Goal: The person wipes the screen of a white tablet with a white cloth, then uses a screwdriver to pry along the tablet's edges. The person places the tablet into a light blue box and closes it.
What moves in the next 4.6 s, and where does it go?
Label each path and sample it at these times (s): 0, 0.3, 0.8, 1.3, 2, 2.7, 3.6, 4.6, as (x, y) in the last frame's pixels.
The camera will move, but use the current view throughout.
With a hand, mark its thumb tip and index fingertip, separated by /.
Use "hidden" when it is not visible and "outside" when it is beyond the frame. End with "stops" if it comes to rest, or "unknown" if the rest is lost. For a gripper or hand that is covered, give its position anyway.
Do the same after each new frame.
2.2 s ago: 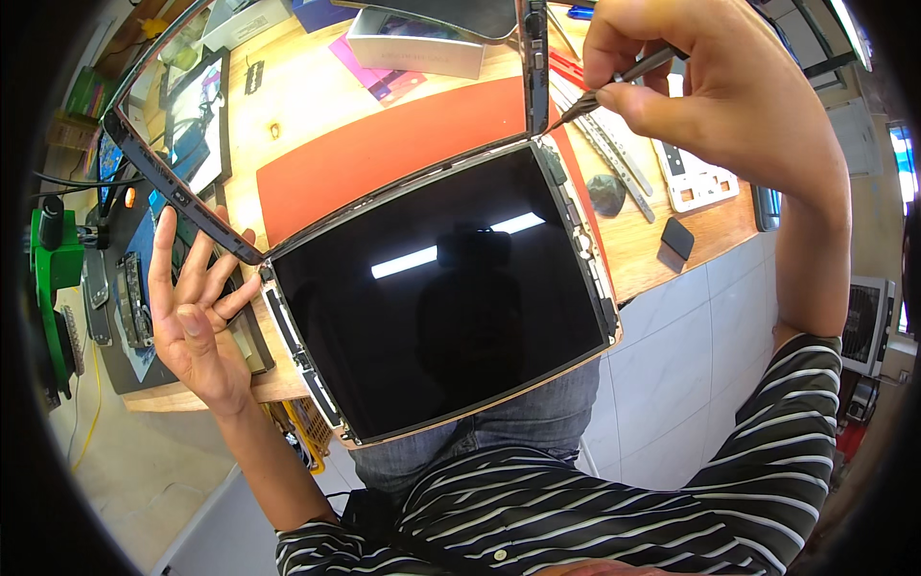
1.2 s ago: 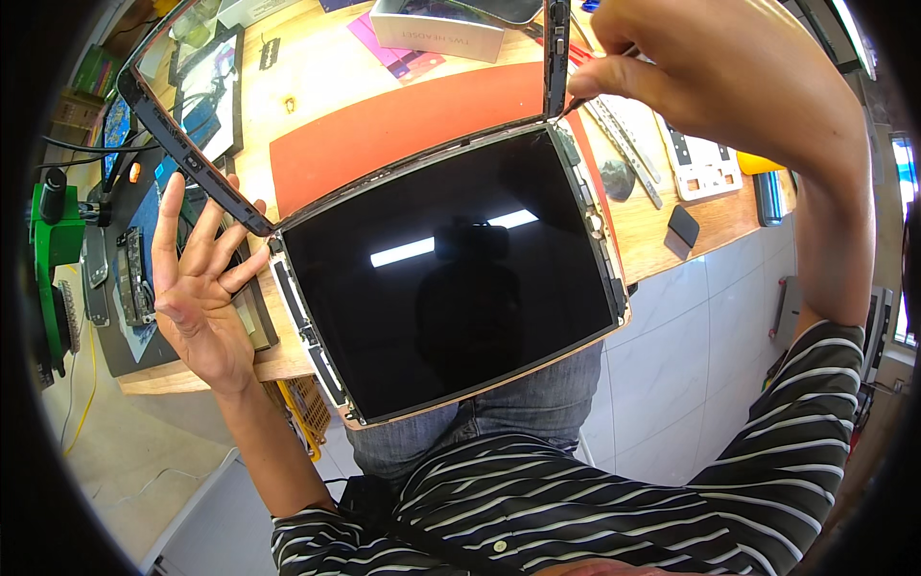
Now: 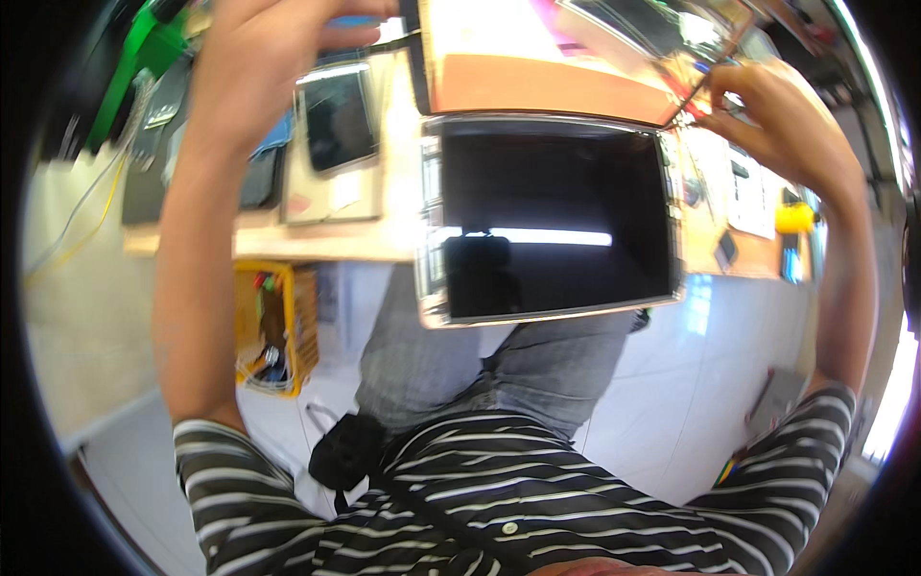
metal precision screwdriver: (691, 98) (710, 110) (697, 119) (693, 122) (692, 122) hidden hidden hidden
black-screened smartphone: (338, 118) (338, 118) (338, 118) (338, 118) (338, 118) (338, 118) (354, 101) (330, 43)
left hand: outside outside outside outside outside outside (380, 59)/(316, 27) outside
right hand: (704, 112)/(725, 99) (709, 114)/(718, 108) (712, 101)/(719, 100) (715, 111)/(734, 118) (707, 102)/(718, 93) (763, 158)/(771, 170) (767, 211)/(754, 204) (763, 222)/(752, 219)

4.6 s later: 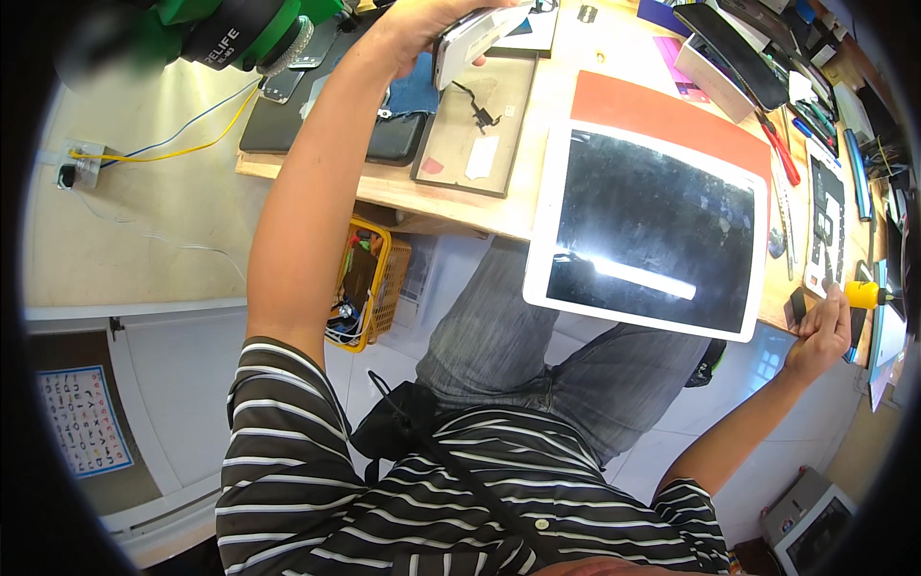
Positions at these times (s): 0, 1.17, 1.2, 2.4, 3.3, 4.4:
metal precision screwdriver: hidden hidden hidden hidden (805, 384) (778, 363)
black-screened smartphone: (475, 40) (522, 69) stops
left hand: (504, 3)/(506, 6) (388, 142)/(388, 113) (406, 141)/(406, 107) (424, 196)/(457, 189) (491, 241)/(483, 250) (693, 328)/(698, 321)
right hand: (834, 291)/(825, 287) (849, 296)/(835, 295) (848, 295)/(834, 295) (846, 305)/(836, 295) (819, 394)/(836, 368) (758, 364)/(841, 342)

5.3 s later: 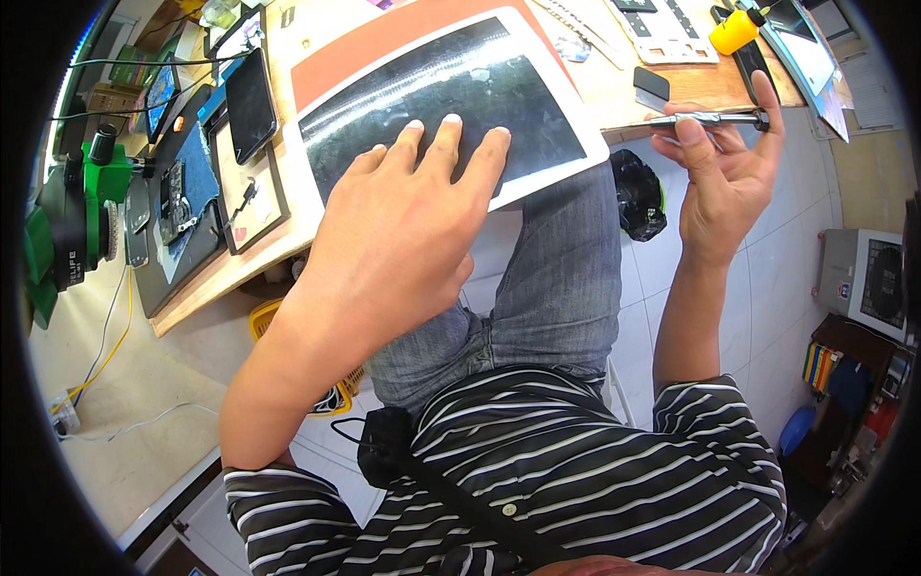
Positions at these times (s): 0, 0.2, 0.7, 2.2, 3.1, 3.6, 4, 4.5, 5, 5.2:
white tablet: (443, 122) (453, 117) (448, 147) (439, 140) (434, 142) (434, 143) (436, 142) (432, 143) (435, 141) (439, 137)
metal precision screwdriver: (698, 120) (735, 131) (670, 125) (638, 113) (629, 100) (640, 96) (633, 99) (635, 91) (620, 98) (646, 28)
left hand: (428, 219)/(489, 129) (411, 215)/(470, 139) (270, 30)/(274, 14) outside outside outside outside outside outside outside
right hand: (685, 118)/(748, 77) (724, 128)/(789, 83) (643, 147)/(682, 47) (622, 164)/(609, 56) (606, 148)/(600, 49) (615, 141)/(614, 44) (611, 140)/(609, 42) (616, 134)/(604, 38) (616, 135)/(591, 26) (636, 43)/outside

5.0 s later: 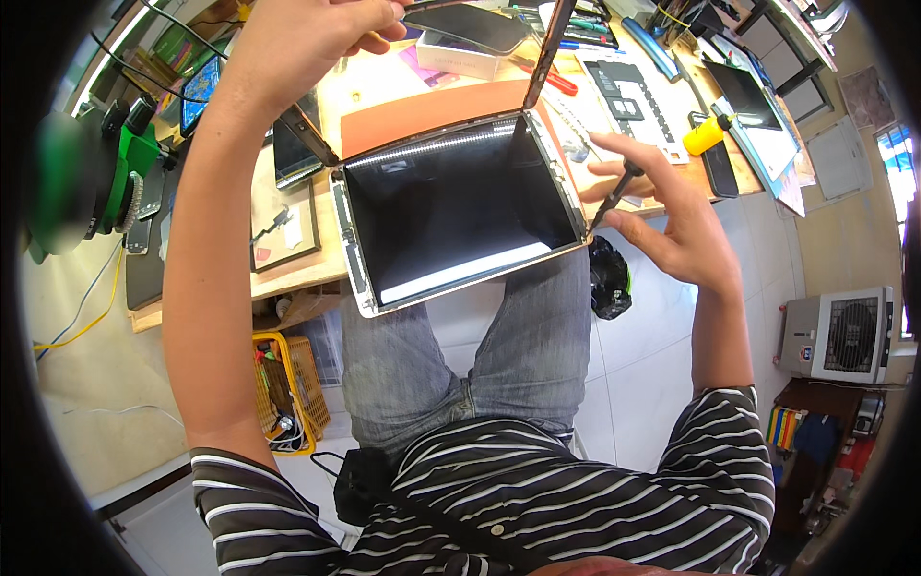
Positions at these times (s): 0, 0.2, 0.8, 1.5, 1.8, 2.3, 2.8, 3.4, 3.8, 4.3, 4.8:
metal precision screwdriver: (613, 196) (635, 141) (577, 129) stops
left hand: (387, 8)/(391, 7) (393, 6)/(397, 6) (383, 5)/(391, 10) (398, 5)/(403, 7) (398, 4)/(403, 7) (398, 3)/(403, 5) (400, 7)/(406, 8) (462, 279)/(469, 267) (467, 286)/(465, 260) (481, 282)/(457, 201) (478, 273)/(445, 163)
right hand: (603, 222)/(597, 138) (625, 149)/(639, 71) (542, 9)/outside (512, 3)/outside outside (511, 1)/outside outside (626, 178)/(623, 166) (568, 253)/(579, 196) (562, 250)/(575, 187) (549, 253)/(561, 182)

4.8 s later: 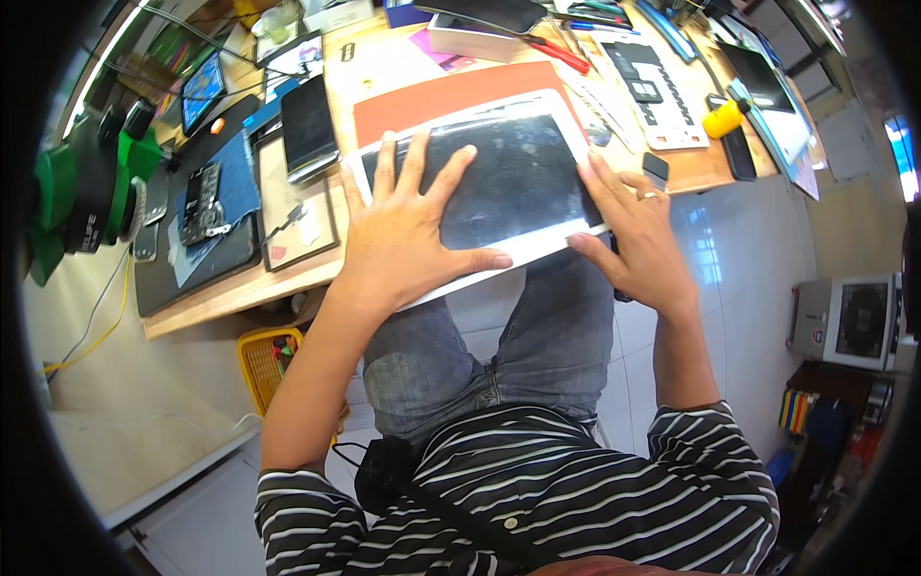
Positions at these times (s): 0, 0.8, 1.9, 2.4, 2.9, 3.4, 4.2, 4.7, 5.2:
white tablet: (482, 187) (469, 184) (469, 184) (469, 184) (469, 184) (469, 184) (408, 207) (770, 189) (838, 176)
left hand: (506, 262)/(467, 149) (553, 181)/(487, 84) (453, 256)/(415, 161) (452, 273)/(434, 177) (719, 336)/(692, 371) (652, 319)/(631, 326) (382, 241)/(389, 247) (766, 294)/(659, 200) (824, 166)/(808, 167)
right hand: (576, 239)/(587, 167) (563, 223)/(586, 171) (476, 247)/(452, 284) (688, 331)/(632, 290) (837, 436)/(798, 355) (767, 316)/(754, 304) (775, 232)/(762, 236) (839, 189)/(813, 158) (834, 197)/(825, 202)

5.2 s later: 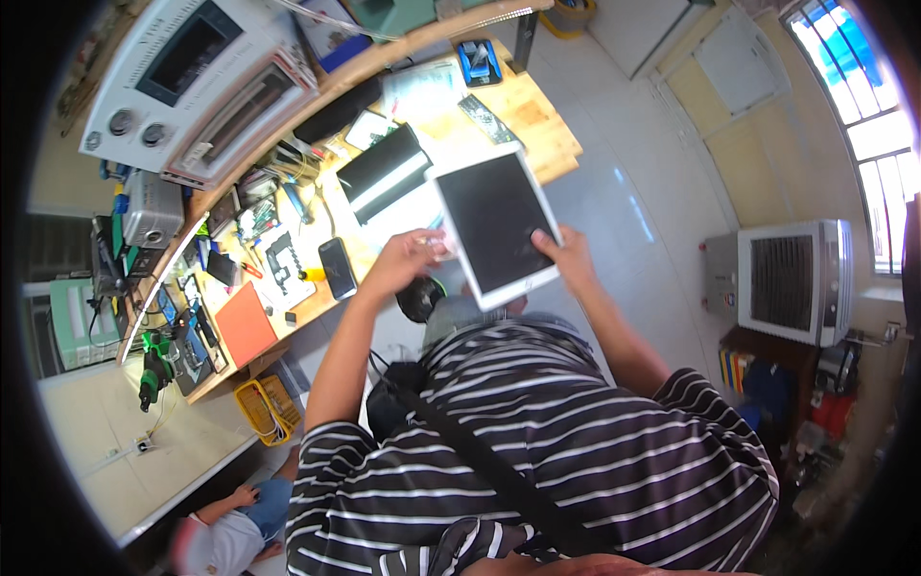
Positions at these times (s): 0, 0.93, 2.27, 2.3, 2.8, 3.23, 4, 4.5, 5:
white tablet: (497, 225) (554, 153) (541, 135) stops
black display panel: (384, 173) (386, 182) (413, 167) (417, 166) (416, 169) (559, 127) (578, 140) (594, 122) (450, 200)
white paper sheet: (410, 216) (410, 216) (429, 210) (431, 209) (425, 213) (517, 155) (534, 161) (521, 140) (521, 140)
light blue folder: (411, 230) (411, 230) (411, 230) (411, 230) (388, 248) (419, 207) (415, 184) (391, 181) (376, 185)
left hand: (437, 243)/(438, 241) (360, 214)/(352, 229) (367, 199)/(379, 206) (367, 200)/(381, 207) (358, 231)/(348, 229) (357, 224)/(346, 224) (423, 247)/(410, 202) (338, 188)/(335, 175) (346, 178)/(344, 167)
right hand: (534, 231)/(538, 233) (585, 163)/(592, 156) (451, 136)/(454, 139) (453, 137)/(455, 141) (459, 153)/(453, 150) (608, 132)/(600, 133) (620, 157)/(615, 157) (642, 140)/(634, 136) (492, 173)/(486, 175)

